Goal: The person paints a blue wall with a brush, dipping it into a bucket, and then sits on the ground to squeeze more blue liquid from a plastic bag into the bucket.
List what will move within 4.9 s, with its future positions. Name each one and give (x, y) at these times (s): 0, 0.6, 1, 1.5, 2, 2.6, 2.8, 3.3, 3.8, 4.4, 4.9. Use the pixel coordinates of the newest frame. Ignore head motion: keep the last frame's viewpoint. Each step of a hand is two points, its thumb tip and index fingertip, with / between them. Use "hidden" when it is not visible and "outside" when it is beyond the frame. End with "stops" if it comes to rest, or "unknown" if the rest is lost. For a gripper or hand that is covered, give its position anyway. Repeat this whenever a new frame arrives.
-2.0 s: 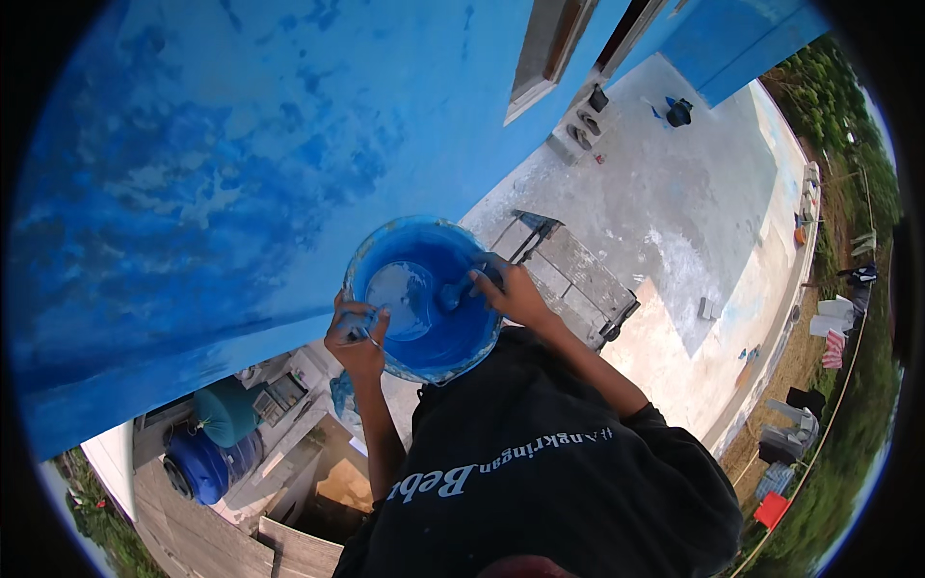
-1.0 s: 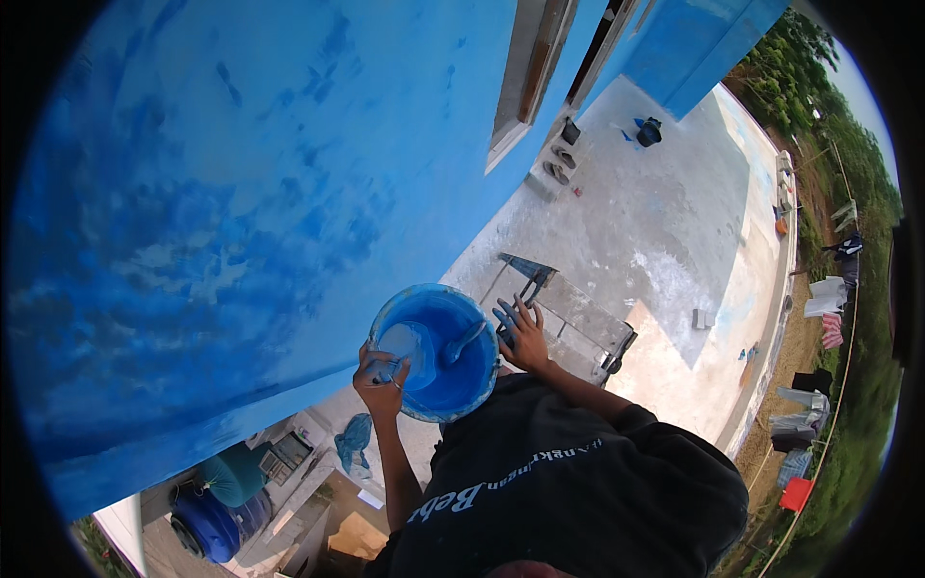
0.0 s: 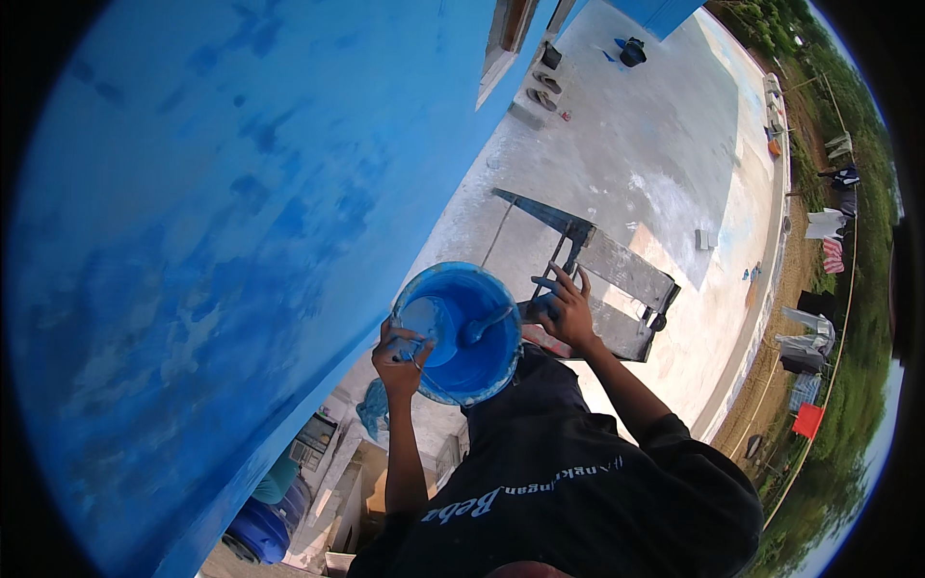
blue paint bucket: (455, 332) (459, 320) (444, 329) (459, 348) (465, 368) (465, 356) (465, 354) (456, 358) (443, 356) (438, 356) (450, 349)
blue-stained paintbrush: (486, 324) (492, 311) (480, 317) (492, 330) (495, 345) (498, 334) (498, 333) (488, 340) (469, 335) (460, 339) (454, 343)
left hand: (432, 340)/(421, 349) (432, 326)/(415, 335) (408, 338)/(394, 350) (415, 365)/(411, 377) (424, 392)/(422, 406) (422, 379)/(421, 394) (422, 376)/(420, 389) (419, 375)/(414, 387) (413, 366)/(406, 378) (407, 364)/(402, 377) (415, 356)/(410, 373)
right hand: (542, 311)/(545, 306) (545, 313)/(544, 307) (546, 311)/(546, 306) (544, 305)/(545, 301) (533, 298)/(533, 281) (532, 299)/(530, 283) (533, 302)/(529, 288) (518, 346)/(517, 338) (482, 335)/(477, 321) (470, 336)/(465, 328) (455, 350)/(449, 337)

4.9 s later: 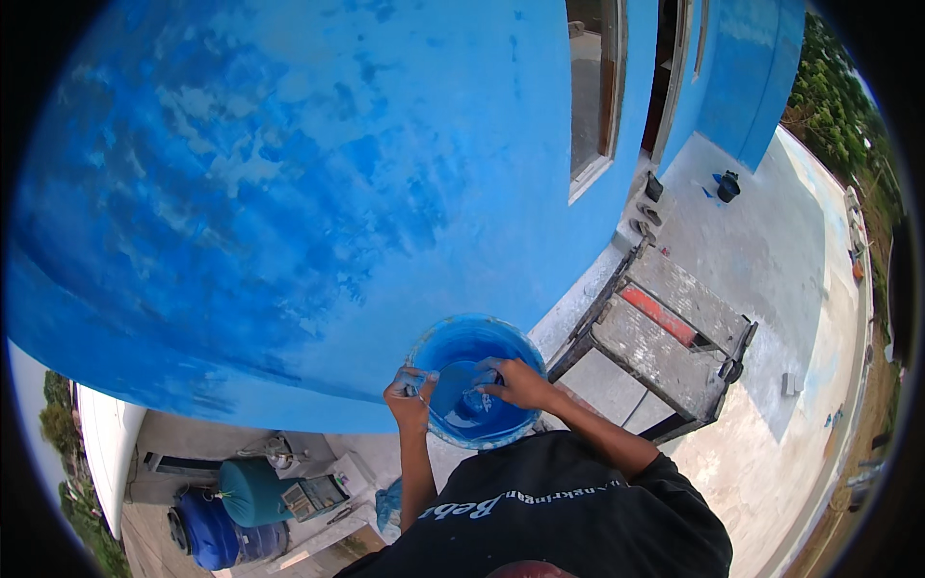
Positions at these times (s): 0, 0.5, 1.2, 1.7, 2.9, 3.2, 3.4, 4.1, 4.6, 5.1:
blue paint bucket: (476, 381) (482, 373) (474, 361) (476, 364) (448, 345) (444, 353) (449, 349) (453, 342) (447, 354) (460, 356)
blue-stained paintbrush: (483, 381) (478, 381) (477, 373) (482, 362) (503, 110) (497, 134) (512, 166) (507, 164) (489, 66) (505, 88)
left hand: (433, 373)/(421, 391) (444, 367)/(431, 386) (437, 363)/(428, 378) (435, 363)/(426, 379) (400, 350)/(401, 374) (401, 358)/(401, 378) (402, 354)/(400, 375) (410, 349)/(407, 368) (407, 358)/(404, 375) (419, 361)/(414, 379)
right hand: (481, 389)/(480, 375) (474, 370)/(475, 374) (479, 343)/(482, 354) (476, 341)/(483, 341) (540, 118)/(530, 117) (524, 132)/(520, 133) (528, 155)/(527, 157) (529, 153)/(526, 157) (518, 64)/(515, 65) (523, 80)/(522, 83)

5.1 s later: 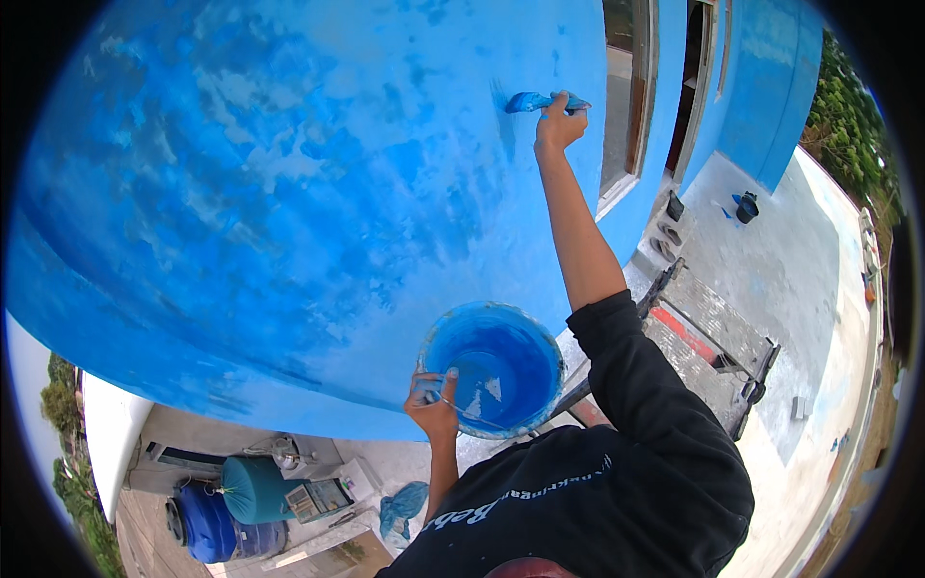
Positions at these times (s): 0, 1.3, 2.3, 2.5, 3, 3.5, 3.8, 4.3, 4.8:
blue paint bucket: (491, 370) (486, 380) (474, 392) (478, 390) (480, 391) (474, 394) (468, 401) (461, 409) (464, 411)
blue-stained paintbrush: (545, 103) (539, 194) (517, 142) (523, 166) (518, 155) (528, 223) (525, 183) (531, 262) (531, 259)
left hand: (450, 373)/(444, 391) (447, 386)/(440, 402) (436, 398)/(432, 414) (438, 396)/(435, 411) (440, 397)/(435, 416) (433, 400)/(432, 419) (428, 409)/(426, 425) (421, 417)/(417, 428) (423, 417)/(420, 436)
right hand: (564, 96)/(562, 98) (556, 181)/(554, 181) (545, 142)/(543, 138) (546, 166)/(546, 161) (545, 161)/(544, 157) (546, 214)/(546, 213) (553, 190)/(551, 185) (547, 258)/(548, 257) (551, 261)/(550, 261)

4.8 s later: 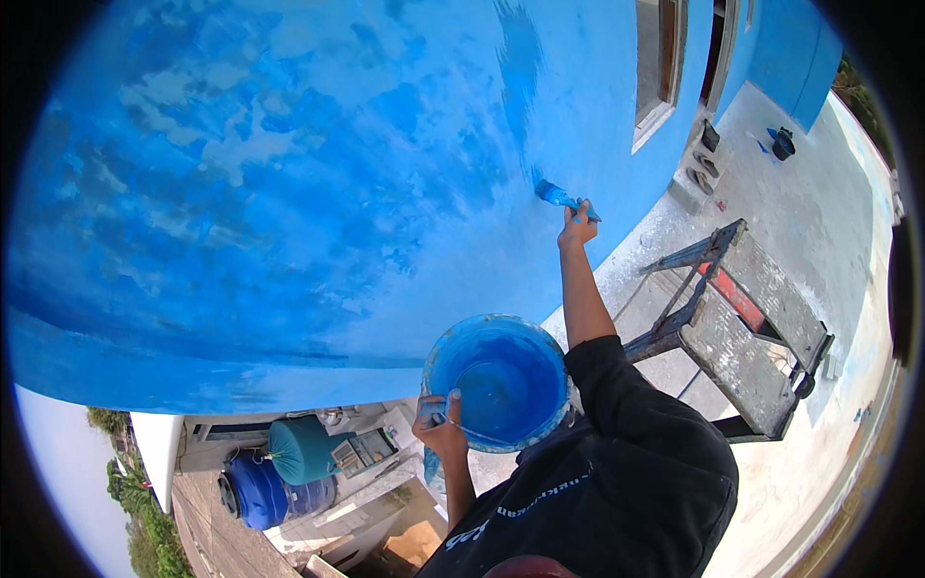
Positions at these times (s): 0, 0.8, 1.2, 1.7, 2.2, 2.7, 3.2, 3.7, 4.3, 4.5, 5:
blue-stained paintbrush: (565, 199) (569, 209) (556, 190) (522, 199) (533, 221) (548, 230) (544, 228) (530, 204) (520, 339) (526, 364) (544, 365)
left hand: (453, 393)/(451, 412) (452, 389)/(450, 403) (456, 387)/(455, 404) (449, 393)/(450, 408) (442, 393)/(444, 407) (443, 384)/(441, 394) (444, 385)/(441, 396) (445, 391)/(444, 401) (446, 386)/(445, 400) (454, 376)/(450, 390) (468, 373)/(460, 388)
right hand: (587, 202)/(587, 201) (585, 204)/(585, 201) (580, 193)/(577, 189) (553, 203)/(549, 198) (557, 217)/(556, 214) (562, 221)/(563, 220) (561, 223)/(562, 221) (559, 210)/(556, 204) (526, 320)/(520, 317) (518, 365)/(518, 357) (593, 360)/(589, 356)

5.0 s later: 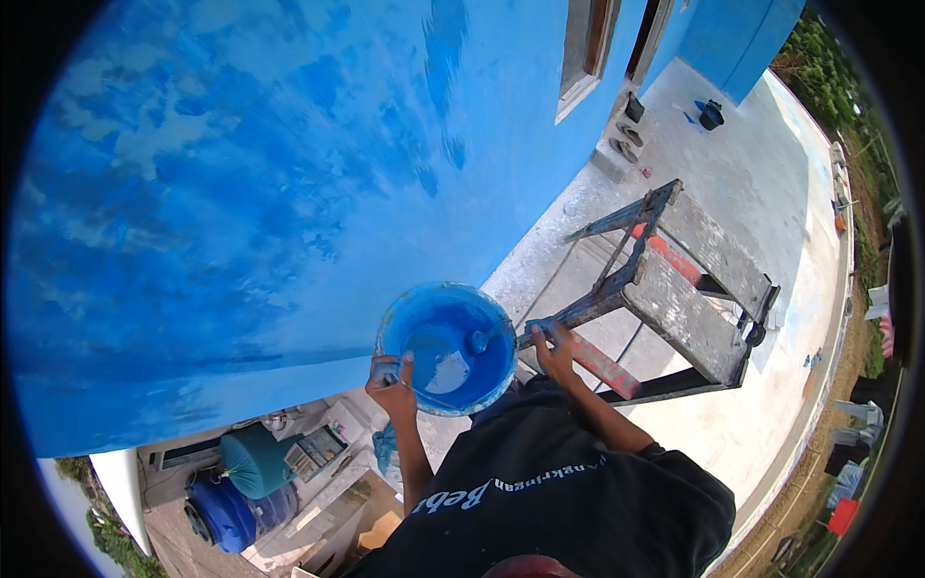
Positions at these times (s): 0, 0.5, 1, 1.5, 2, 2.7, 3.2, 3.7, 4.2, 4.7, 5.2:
blue paint bucket: (447, 348) (448, 351) (457, 348) (453, 355) (462, 339) (483, 387) (485, 402) (490, 398) (478, 388) (469, 379) (463, 376)
blue-stained paintbrush: (484, 338) (482, 345) (488, 346) (485, 352) (497, 334) (506, 370) (508, 384) (516, 384) (506, 379) (495, 374) (487, 371)
left hand: (407, 356)/(401, 372) (418, 355)/(411, 365) (428, 348)/(420, 354) (423, 356)/(414, 366) (426, 339)/(419, 354) (452, 394)/(453, 409) (453, 412)/(455, 424) (454, 402)/(453, 416) (446, 389)/(441, 400) (444, 379)/(437, 385) (440, 375)/(431, 380)
right hand: (534, 329)/(529, 325) (537, 355)/(539, 354) (584, 337)/(595, 329) (573, 343)/(581, 340) (574, 337)/(579, 337) (563, 319)/(571, 321) (555, 322)/(567, 315) (559, 323)/(567, 312) (558, 360)/(558, 356) (536, 353)/(541, 349) (541, 352)/(545, 355)

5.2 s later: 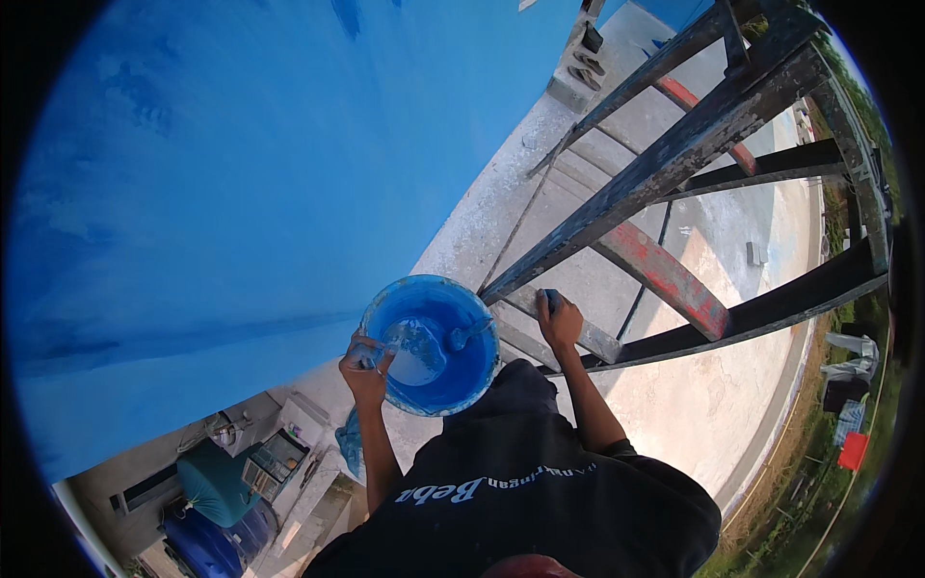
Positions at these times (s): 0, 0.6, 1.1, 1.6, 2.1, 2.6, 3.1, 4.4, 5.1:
blue paint bucket: (429, 345) (436, 362) (455, 371) (483, 394) (519, 431) (542, 436) (584, 445) (736, 294) (752, 214)
blue-stained paintbrush: (467, 332) (469, 348) (484, 351) (509, 367) (527, 398) (543, 411) (572, 429) (727, 298) (745, 214)
left hand: (392, 350)/(380, 360) (406, 372)/(395, 381) (424, 387)/(415, 399) (447, 420)/(449, 427) (495, 453)/(495, 461) (522, 455)/(520, 462) (570, 468)/(567, 475) (730, 302)/(727, 304) (747, 215)/(746, 216)
right hand: (542, 294)/(547, 299) (546, 297)/(550, 296) (542, 300)/(550, 291) (517, 363)/(516, 344) (538, 393)/(534, 380) (546, 421)/(546, 403) (573, 433)/(571, 421) (731, 296)/(729, 300) (745, 208)/(743, 218)

